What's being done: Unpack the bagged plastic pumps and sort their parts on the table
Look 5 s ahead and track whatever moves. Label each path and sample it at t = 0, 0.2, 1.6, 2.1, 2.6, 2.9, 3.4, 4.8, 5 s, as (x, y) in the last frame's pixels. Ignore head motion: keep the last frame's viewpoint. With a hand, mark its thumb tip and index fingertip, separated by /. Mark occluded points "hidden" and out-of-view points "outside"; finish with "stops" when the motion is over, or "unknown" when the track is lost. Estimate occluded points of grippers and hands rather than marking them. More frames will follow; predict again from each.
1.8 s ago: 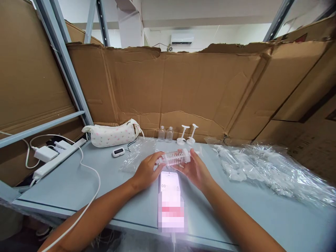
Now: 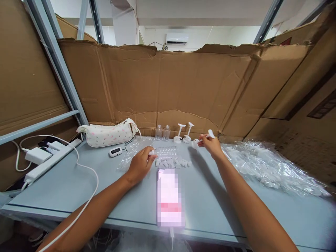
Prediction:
white pump plunger with cap: (203, 139) (197, 136) (197, 132) stops
clear ribbed pump barrel: (166, 153) (167, 154) (166, 160) (173, 164) (171, 163) (172, 163) (173, 163) (172, 165) (173, 166)
left hand: (155, 155)/(155, 152) (157, 157)/(156, 153) (153, 155)/(150, 167) (161, 163)/(162, 159) (161, 163)/(162, 158) (161, 162)/(162, 159) (160, 160)/(162, 157) stops
right hand: (200, 133)/(200, 138) (193, 134)/(193, 137) (172, 166)/(160, 159) (174, 169)/(169, 155) (175, 169)/(168, 156) (174, 168)/(169, 155) (174, 168)/(169, 155) (172, 173)/(169, 159) (172, 174)/(169, 161)

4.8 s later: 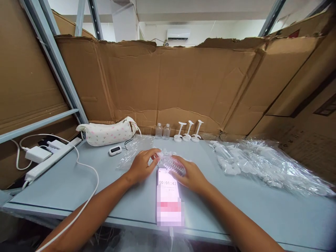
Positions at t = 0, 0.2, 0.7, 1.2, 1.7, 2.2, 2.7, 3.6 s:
clear ribbed pump barrel: (172, 164) (173, 165) (168, 172) (168, 172) (171, 165) (172, 164) (183, 156) (180, 149)
left hand: (158, 158)/(161, 153) (158, 158)/(160, 156) (154, 153)/(148, 163) (154, 154)/(148, 164) (155, 151)/(153, 163) (156, 152)/(155, 161) (155, 157)/(149, 163) (154, 160)/(157, 158)
right hand: (172, 172)/(169, 158) (172, 173)/(169, 160) (166, 180)/(164, 169) (166, 178)/(164, 170) (172, 169)/(169, 157) (172, 169)/(170, 156) (179, 159)/(181, 148) (179, 152)/(181, 142)

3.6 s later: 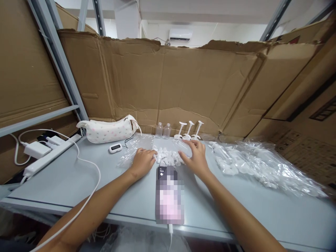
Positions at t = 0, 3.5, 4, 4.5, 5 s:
clear ribbed pump barrel: (184, 148) (165, 133) stops
clear plastic bag: hidden (214, 162) (203, 152) (183, 151) (180, 155)
clear pump with white plunger: hidden (215, 164) (204, 154) (184, 151) (179, 157)
left hand: (155, 159)/(158, 157) (161, 177)/(171, 182) (160, 161)/(165, 158) (162, 162)/(172, 155) (160, 157)/(163, 159)
right hand: (180, 151)/(182, 142) (220, 152)/(226, 150) (211, 155)/(209, 155) (203, 148)/(198, 150) (198, 151)/(193, 152)

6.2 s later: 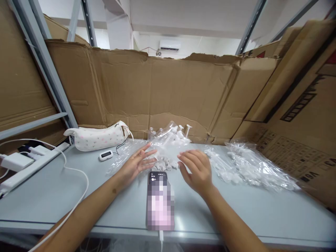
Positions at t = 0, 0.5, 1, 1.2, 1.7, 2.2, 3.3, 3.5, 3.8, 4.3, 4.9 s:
clear plastic bag: (168, 143) (172, 143) (176, 147) (176, 147) (186, 144) (194, 140) (196, 138) (196, 138) (195, 137) (190, 138) (198, 134)
clear pump with white plunger: (169, 143) (169, 145) (168, 152) (166, 153) (161, 150) (155, 145) (163, 147) stops
left hand: (145, 149)/(151, 144) (142, 148)/(148, 144) (155, 166)/(154, 150) (155, 166)/(153, 152) (143, 157)/(142, 151) (136, 150)/(140, 148) (148, 147)/(153, 143) (151, 147)/(154, 145) (165, 162)/(168, 158) (163, 163)/(164, 160) (161, 160)/(162, 157)
right hand: (180, 162)/(176, 158) (170, 161)/(168, 150) (185, 149)/(176, 144) (184, 149)/(176, 146) (194, 144)/(190, 140) (197, 143)/(195, 139) (195, 145)/(193, 135) (195, 145)/(194, 135) (197, 145)/(193, 137) (201, 144)/(193, 139) (211, 141)/(204, 136)

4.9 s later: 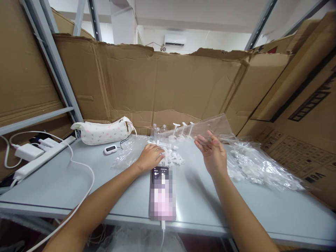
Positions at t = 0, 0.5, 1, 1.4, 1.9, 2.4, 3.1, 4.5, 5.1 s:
clear plastic bag: (202, 131) (174, 140) (170, 145) (174, 137) (170, 138) (167, 134) (163, 169) (166, 167) (166, 155)
left hand: (164, 155)/(165, 153) (155, 147)/(154, 139) (151, 152)/(153, 141) (151, 153)/(157, 147) (156, 155)/(159, 147) (154, 154)/(153, 140) (158, 166)/(156, 140) (154, 162)/(160, 158) (154, 158)/(160, 151)
right hand: (215, 138)/(208, 133) (197, 141)/(191, 141) (192, 144)/(188, 142) (195, 142)/(192, 136) (173, 163)/(171, 146) (174, 163)/(169, 148) (180, 160)/(170, 149) (180, 157)/(175, 142) (177, 160)/(170, 151)

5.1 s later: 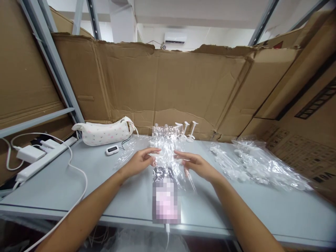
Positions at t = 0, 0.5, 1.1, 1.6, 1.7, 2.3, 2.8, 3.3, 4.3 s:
clear plastic bag: (169, 155) (157, 143) (161, 135) (160, 132) (160, 136) (152, 146) (135, 155) (132, 158) (135, 158)
white patterned fabric pouch: (104, 132) (104, 132) (104, 132) (104, 132) (104, 132) (104, 132) (104, 132) (99, 133) (90, 132)
left hand: (157, 159)/(163, 152) (153, 150)/(155, 144) (160, 160)/(164, 153) (158, 163)/(162, 144) (157, 165)/(161, 144) (140, 157)/(141, 141) (124, 143)/(126, 137) (122, 133)/(125, 130) (145, 145)/(146, 140)
right hand: (181, 161)/(173, 152) (179, 176)/(167, 165) (176, 157)/(171, 154) (178, 158)/(179, 141) (177, 160)/(180, 140) (177, 161)/(172, 147) (176, 162)/(170, 152) (176, 161)/(170, 154) (174, 162)/(168, 160)

